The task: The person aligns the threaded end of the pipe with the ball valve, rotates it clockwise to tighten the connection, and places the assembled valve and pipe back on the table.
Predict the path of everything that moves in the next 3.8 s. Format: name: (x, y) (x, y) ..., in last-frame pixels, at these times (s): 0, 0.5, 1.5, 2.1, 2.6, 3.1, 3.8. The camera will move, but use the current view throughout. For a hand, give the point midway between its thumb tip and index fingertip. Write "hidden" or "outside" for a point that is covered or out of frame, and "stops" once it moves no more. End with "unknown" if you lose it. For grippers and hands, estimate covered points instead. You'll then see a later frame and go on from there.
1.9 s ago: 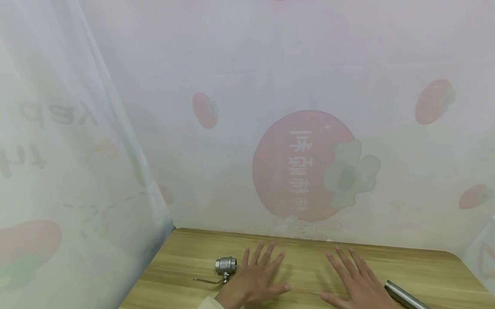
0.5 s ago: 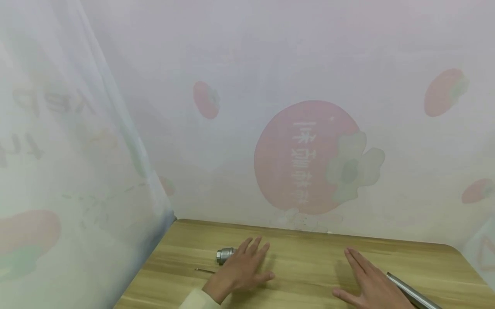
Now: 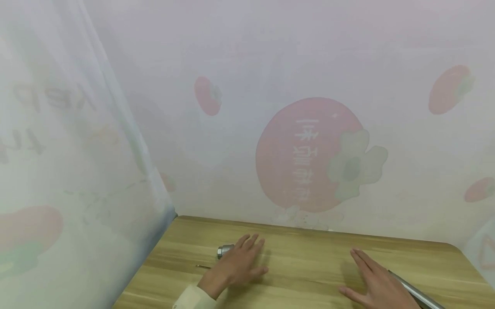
left hand: (256, 252) (248, 250) (236, 247) (232, 247) (229, 247) (225, 250) (222, 249)
right hand: (334, 267) (342, 271) (359, 275) (372, 276) (380, 278) (387, 282) (397, 289)

